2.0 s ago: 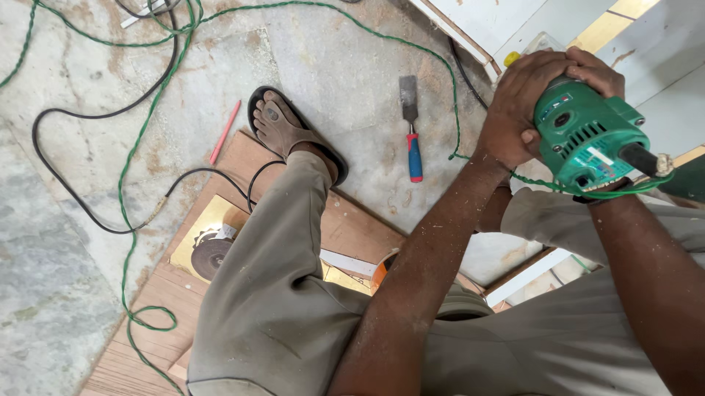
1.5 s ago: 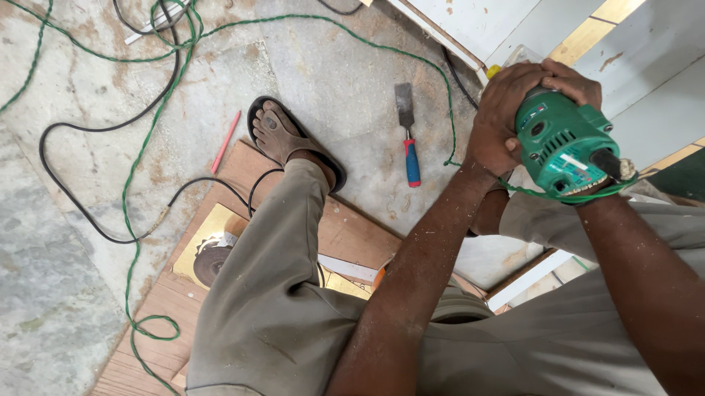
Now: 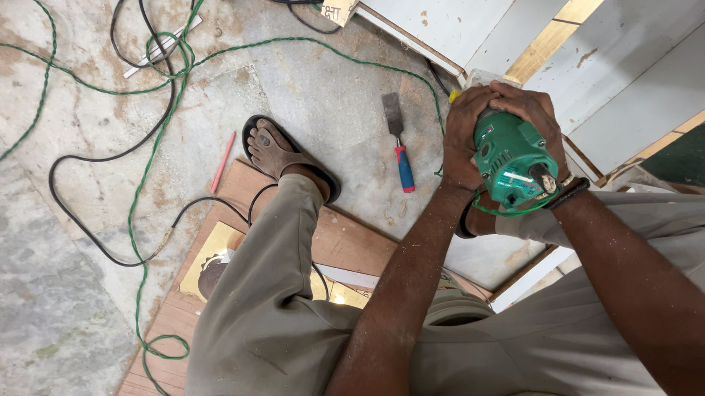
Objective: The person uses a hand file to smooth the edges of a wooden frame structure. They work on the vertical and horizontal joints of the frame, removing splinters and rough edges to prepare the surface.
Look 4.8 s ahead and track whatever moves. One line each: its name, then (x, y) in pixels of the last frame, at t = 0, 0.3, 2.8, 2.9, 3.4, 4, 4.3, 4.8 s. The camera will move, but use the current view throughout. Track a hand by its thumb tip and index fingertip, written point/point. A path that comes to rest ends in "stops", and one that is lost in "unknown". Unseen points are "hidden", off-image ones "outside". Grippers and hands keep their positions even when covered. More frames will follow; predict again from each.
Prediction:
green electric trim router: (507, 147) (509, 144) (494, 60) (492, 58) (532, 110) (509, 174) (601, 199) (575, 245)
left hand: (508, 137)/(495, 91) (498, 145)/(499, 91) (573, 79)/(544, 42) (574, 80)/(545, 43) (531, 101)/(498, 64) (485, 186)/(481, 104) (489, 192)/(456, 147) (603, 309)/(524, 218)
right hand: (466, 160)/(489, 104) (464, 160)/(494, 103) (524, 102)/(531, 86) (525, 99)/(531, 86) (513, 138)/(523, 102) (463, 179)/(495, 121) (566, 177)/(617, 155) (576, 277)/(587, 258)

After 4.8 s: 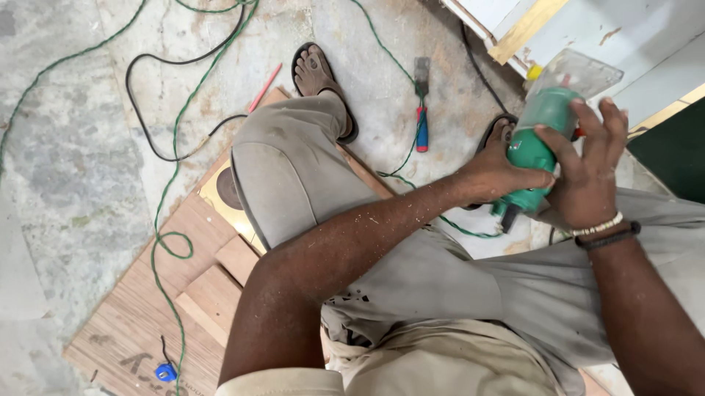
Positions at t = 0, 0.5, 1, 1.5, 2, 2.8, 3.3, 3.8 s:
green electric trim router: (542, 134) (563, 142) (578, 117) (575, 133) (581, 139) outside outside outside
left hand: (549, 181)/(511, 128) (551, 133)/(510, 135) (539, 48)/(515, 15) (517, 40)/(511, 22) (515, 44)/(516, 2) (451, 73)/(426, 25) (307, 27)/outside (312, 72)/(314, 53)
right hand: (536, 164)/(546, 133) (584, 132)/(541, 131) (597, 117)/(554, 120) (587, 125)/(548, 129) (595, 131)/(547, 137) outside outside outside

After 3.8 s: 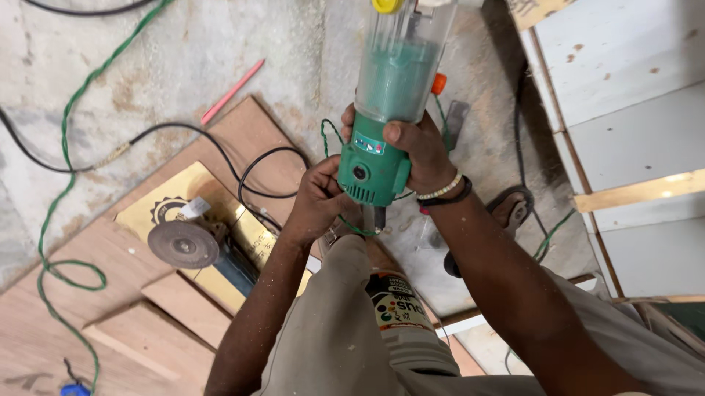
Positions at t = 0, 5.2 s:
right hand: (388, 132)/(359, 99) outside

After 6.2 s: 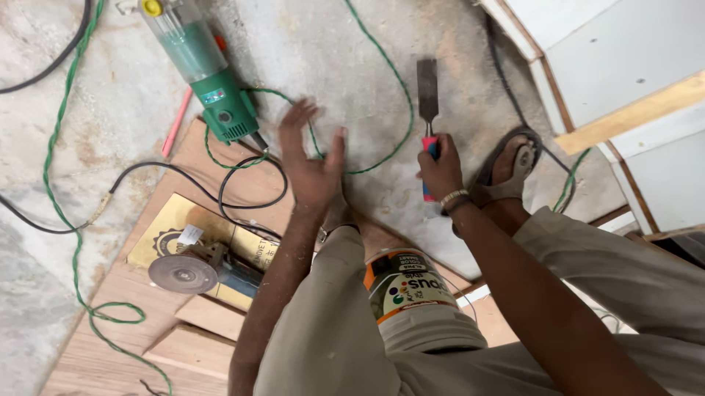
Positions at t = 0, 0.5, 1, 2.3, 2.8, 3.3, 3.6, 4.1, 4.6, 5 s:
chisel with blue and red handle: (430, 130) (560, 291) (669, 294) (563, 213) (571, 208) (567, 225) (572, 223) (573, 226) (578, 216) (573, 209)
left hand: (342, 131)/(313, 108) (585, 188)/(591, 118) (600, 142)/(604, 91) (591, 227)/(597, 240) (602, 246)/(566, 225) (573, 218)/(561, 246) (577, 211)/(561, 251) (584, 211)/(570, 258) (587, 203)/(568, 252) (583, 203)/(568, 249)
right hand: (423, 156)/(429, 145) (572, 334)/(561, 298) (693, 365)/(687, 323) (636, 277)/(613, 269) (650, 175)/(599, 182) (620, 172)/(590, 175) (615, 168)/(597, 169) (607, 173)/(592, 170) (603, 161)/(593, 158) (598, 156)/(589, 155)

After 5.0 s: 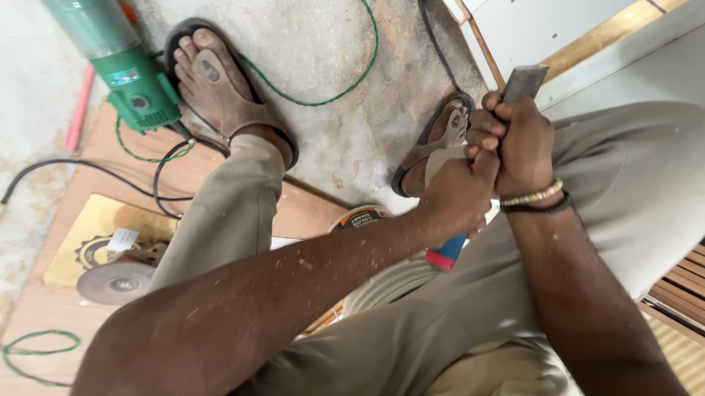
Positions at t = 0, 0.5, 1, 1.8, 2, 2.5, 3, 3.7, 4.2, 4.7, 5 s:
chisel with blue and red handle: (490, 163) (518, 167) (548, 157) (554, 149) (555, 149) (552, 147) (666, 169) (702, 179) (693, 195) (685, 202) outside
left hand: (495, 153)/(489, 200) (523, 193)/(498, 227) (544, 192)/(522, 220) (555, 183)/(523, 206) (556, 178)/(527, 207) (559, 173)/(530, 209) (587, 129)/(559, 112) (565, 76)/(545, 72) (552, 72)/(543, 58) (550, 84)/(555, 29) (529, 107)/(535, 51)
right hand: (502, 108)/(495, 107) (539, 107)/(514, 125) (542, 122)/(535, 128) (552, 117)/(546, 118) (552, 114)/(545, 116) (548, 110)/(542, 112) (694, 115)/(695, 124) outside outside outside outside

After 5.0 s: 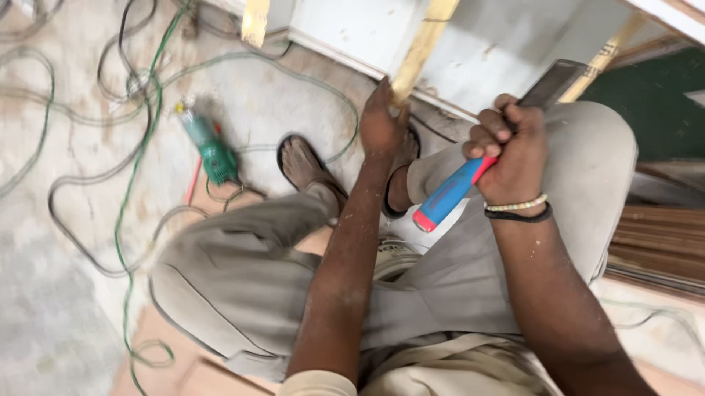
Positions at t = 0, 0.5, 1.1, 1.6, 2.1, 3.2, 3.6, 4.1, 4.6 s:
chisel with blue and red handle: (501, 148) (507, 204) (503, 199) (496, 197) (511, 222) (488, 177) (544, 157) (654, 279) (599, 227)
left hand: (408, 106)/(388, 77) (391, 79)/(388, 86) outside outside outside unknown
right hand: (514, 105)/(507, 110) (526, 167)/(515, 164) (519, 159)/(512, 160) (506, 159)/(501, 163) (519, 179)/(513, 181) (494, 115)/(434, 125) (556, 79)/(489, 117) (653, 241)/(598, 235) (578, 188)/(553, 212)

